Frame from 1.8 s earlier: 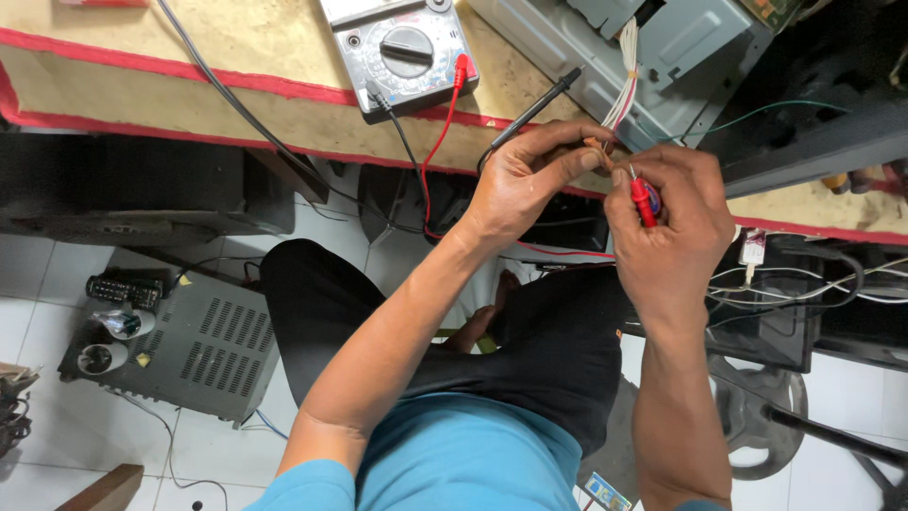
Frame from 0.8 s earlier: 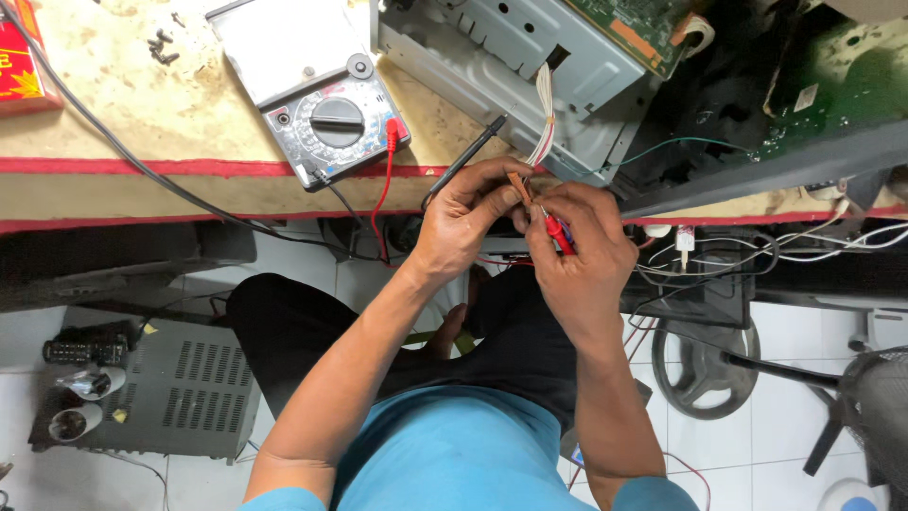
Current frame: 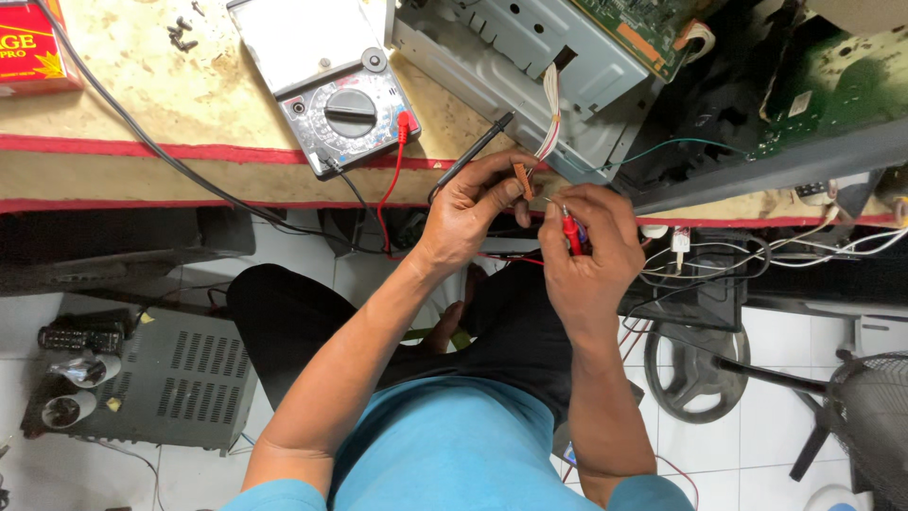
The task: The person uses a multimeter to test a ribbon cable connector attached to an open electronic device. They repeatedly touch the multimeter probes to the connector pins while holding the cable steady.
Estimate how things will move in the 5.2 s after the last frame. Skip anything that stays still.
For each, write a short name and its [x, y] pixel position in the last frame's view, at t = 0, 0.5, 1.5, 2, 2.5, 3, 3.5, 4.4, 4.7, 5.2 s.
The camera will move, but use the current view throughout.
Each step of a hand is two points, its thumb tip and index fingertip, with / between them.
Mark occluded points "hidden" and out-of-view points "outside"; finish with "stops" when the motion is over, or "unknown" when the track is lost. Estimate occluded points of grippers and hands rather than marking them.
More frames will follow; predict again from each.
pair of multimeter probes (red and dark blue): [572, 233] [558, 228] stops
right hand: [552, 202]/[555, 197] [537, 197]/[540, 188] [540, 195]/[542, 195] [534, 195]/[536, 197] [535, 197]/[539, 194] [538, 195]/[541, 187] [538, 196]/[543, 188] [535, 193]/[540, 185] stops

